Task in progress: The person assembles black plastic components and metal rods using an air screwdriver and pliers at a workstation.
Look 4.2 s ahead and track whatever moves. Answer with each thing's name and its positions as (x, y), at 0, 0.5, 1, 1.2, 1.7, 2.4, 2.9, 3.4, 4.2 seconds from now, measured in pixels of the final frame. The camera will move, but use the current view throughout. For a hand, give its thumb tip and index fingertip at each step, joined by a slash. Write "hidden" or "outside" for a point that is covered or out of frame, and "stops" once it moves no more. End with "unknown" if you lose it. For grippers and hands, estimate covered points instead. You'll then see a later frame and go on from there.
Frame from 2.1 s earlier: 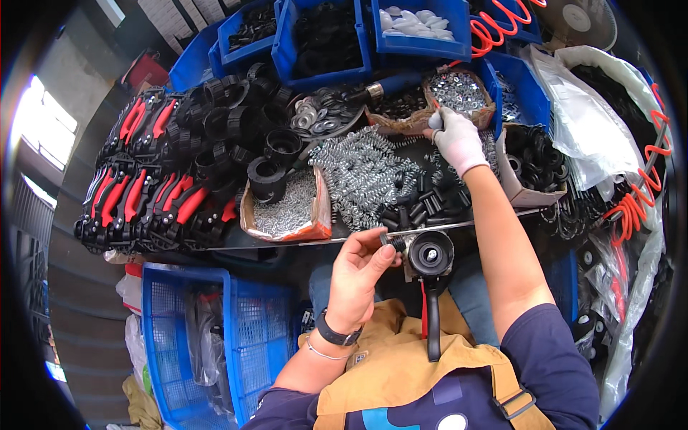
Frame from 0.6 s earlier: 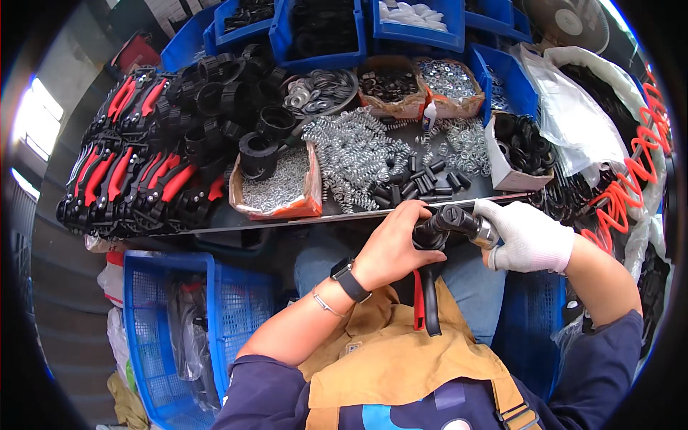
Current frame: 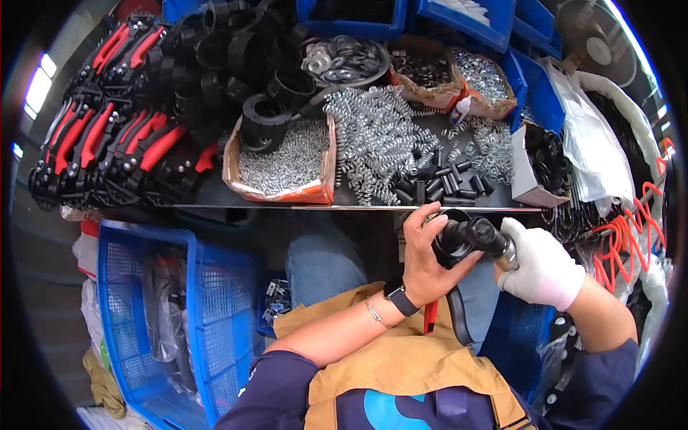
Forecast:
blue-handled air ratchet wrench: (505, 253) (511, 243) (531, 250) (507, 260) (503, 253) (409, 60) (430, 54) stops
left hand: (471, 252)/(443, 214) (471, 251)/(441, 220) (465, 260)/(446, 202) (471, 247)/(445, 216) (470, 255)/(449, 209) (474, 243)/(469, 194) (473, 245)/(471, 204) (468, 244)/(473, 200) outside
right hand: (501, 272)/(503, 242) (508, 266)/(505, 242) (515, 278)/(515, 240) (484, 282)/(498, 251) (495, 273)/(499, 241) (409, 77)/(390, 53) (446, 247)/(446, 239) (440, 252)/(439, 247) (490, 87)/(491, 85)

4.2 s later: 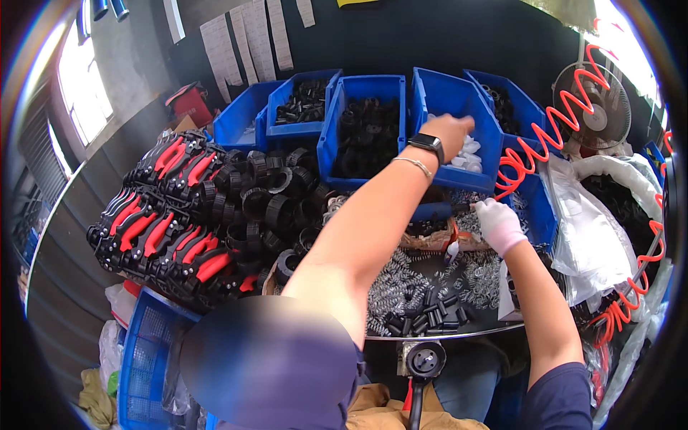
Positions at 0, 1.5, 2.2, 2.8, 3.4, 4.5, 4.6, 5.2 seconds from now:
white plastic piston disc: hidden (390, 371) (390, 373) (392, 370) (433, 357) stops
left hand: (456, 137)/(461, 129) (398, 355)/(402, 352) (400, 357)/(402, 352) (405, 356)/(408, 345) (417, 363)/(436, 354) (440, 369)/(417, 325) (440, 370)/(418, 324) (443, 372)/(409, 323)
right hand: (480, 218)/(481, 215) (441, 365)/(434, 347) (440, 357)/(443, 343) (437, 350)/(445, 347) (485, 220)/(477, 205) (448, 366)/(435, 354) (448, 367)/(435, 355) (436, 374)/(430, 345)

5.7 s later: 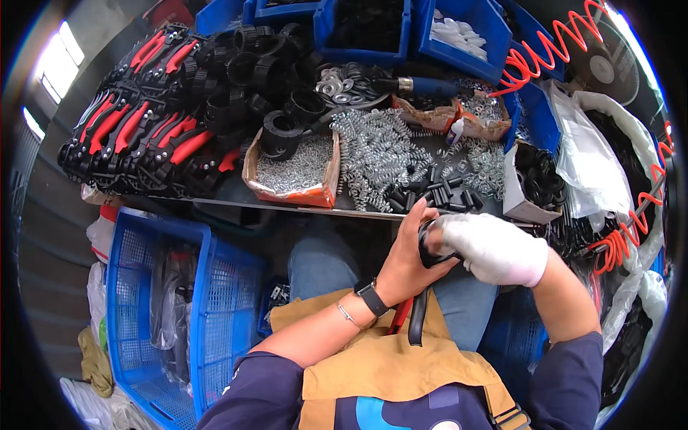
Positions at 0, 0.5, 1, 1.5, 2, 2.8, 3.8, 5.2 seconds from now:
black caulking gun with red handle and metal rod: (428, 252) (428, 254) (433, 252) (338, 127) (357, 58) (461, 200) (528, 230) (484, 333)
white plastic piston disc: (432, 236) (430, 235) (432, 231) outside outside hidden outside (620, 130)
left hand: (449, 261)/(419, 197) (446, 263)/(420, 201) (447, 255)/(424, 191) (171, 135)/(304, 30) (377, 145)/(339, 87) (477, 273)/(467, 217) (506, 286)/(497, 281) (454, 345)/(462, 318)
right hand: (457, 256)/(439, 239) (465, 260)/(446, 238) (448, 219)/(451, 208) (465, 292)/(473, 291) (503, 328)/(479, 338) (598, 284)/(588, 273) (653, 216)/(664, 212) (627, 329)/(638, 333)

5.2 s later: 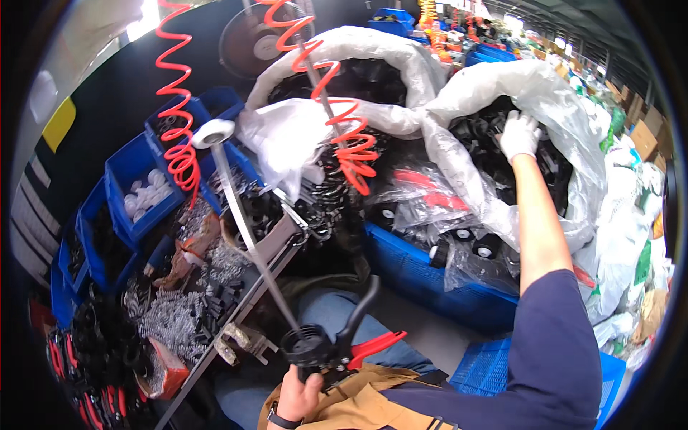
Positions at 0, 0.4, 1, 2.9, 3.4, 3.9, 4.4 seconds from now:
black caulking gun with red handle and metal rod: (320, 353) (281, 336) (208, 355) (206, 349) stops
white plastic piston disc: (213, 133) (102, 217) (54, 334) (121, 284) stops
black plastic cover: hidden (391, 293) (246, 338) (215, 356) (215, 356) (215, 356) (223, 350)
black air screwdriver: hidden hidden hidden (227, 365) (173, 400) (179, 386) (162, 332)
left hand: (322, 376)/(313, 353) (311, 362)/(299, 322) (246, 370)/(244, 330) (138, 360)/(136, 353) (222, 391)/(236, 391) (218, 391)/(225, 382) (245, 351)/(248, 348)
right hand: (501, 135)/(515, 118) (395, 246)/(397, 241) (231, 339)/(234, 332) (223, 378)/(206, 310) outside/(147, 370) (188, 402)/(151, 337) (166, 349)/(146, 303)

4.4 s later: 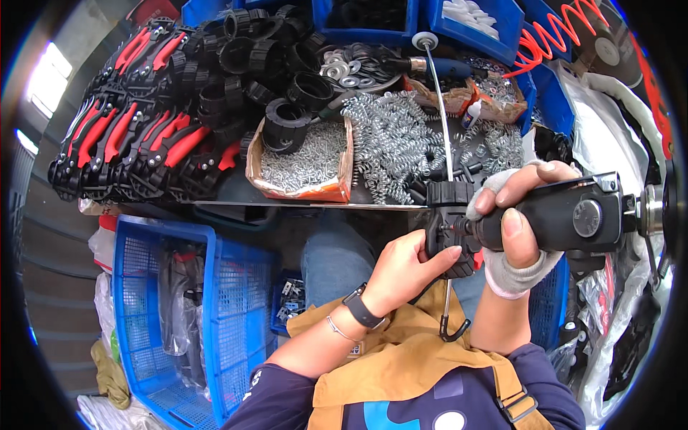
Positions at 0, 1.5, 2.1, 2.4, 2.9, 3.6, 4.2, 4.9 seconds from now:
white plastic piston disc: (425, 41) (439, 44) stops
black air screwdriver: (559, 218) (573, 373) (565, 369) (597, 256) (566, 193) (584, 362) (567, 305) (588, 262)
left hand: (452, 253)/(444, 247) (428, 302)/(438, 303) (424, 289)/(437, 286) (402, 244)/(405, 229) (425, 237)/(430, 232) (448, 294)/(465, 304) (440, 224)/(420, 251) (344, 161)/(331, 158)
right hand: (508, 222)/(551, 149) (541, 411)/(629, 312) (530, 407)/(619, 315) (584, 250)/(625, 187) (542, 194)/(565, 142) (563, 402)/(637, 300) (535, 321)/(584, 233) (576, 256)/(589, 259)

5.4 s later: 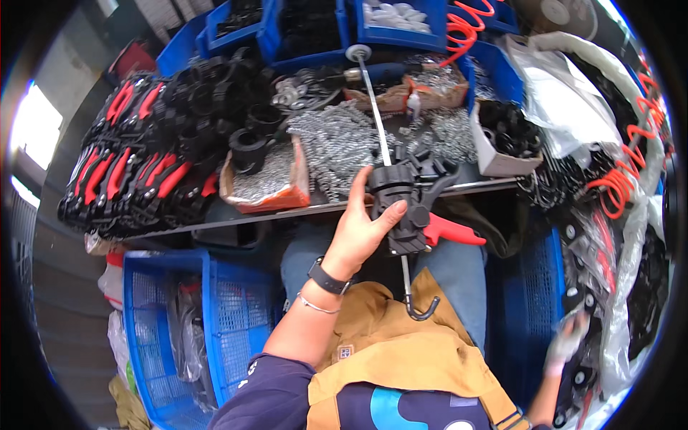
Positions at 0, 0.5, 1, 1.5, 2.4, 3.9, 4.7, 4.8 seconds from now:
black caulking gun with red handle and metal rod: (402, 206) (407, 208) (487, 279) (501, 297) (517, 219) (242, 173) (219, 114) (291, 57)
white plastic piston disc: (358, 53) (375, 53) hidden hidden hidden hidden hidden hidden
black plastic cover: (404, 221) (408, 224) hidden hidden (509, 220) hidden (198, 113) (277, 61)
black barrel tube: hidden hidden outside outside (520, 294) (399, 258) (361, 234) (338, 258)
left hand: (405, 204)/(365, 168) (406, 202)/(380, 169) (474, 298)/(505, 241) (495, 320)/(516, 326) (528, 272)/(535, 226) (197, 185)/(225, 169) (220, 134)/(286, 113) (318, 144)/(331, 112)
right hand: (568, 324)/(579, 314) (511, 420)/(524, 414) outside outside/(550, 413) (502, 324)/(530, 289) (486, 306)/(504, 265) (427, 262)/(411, 271) (435, 266)/(438, 246)

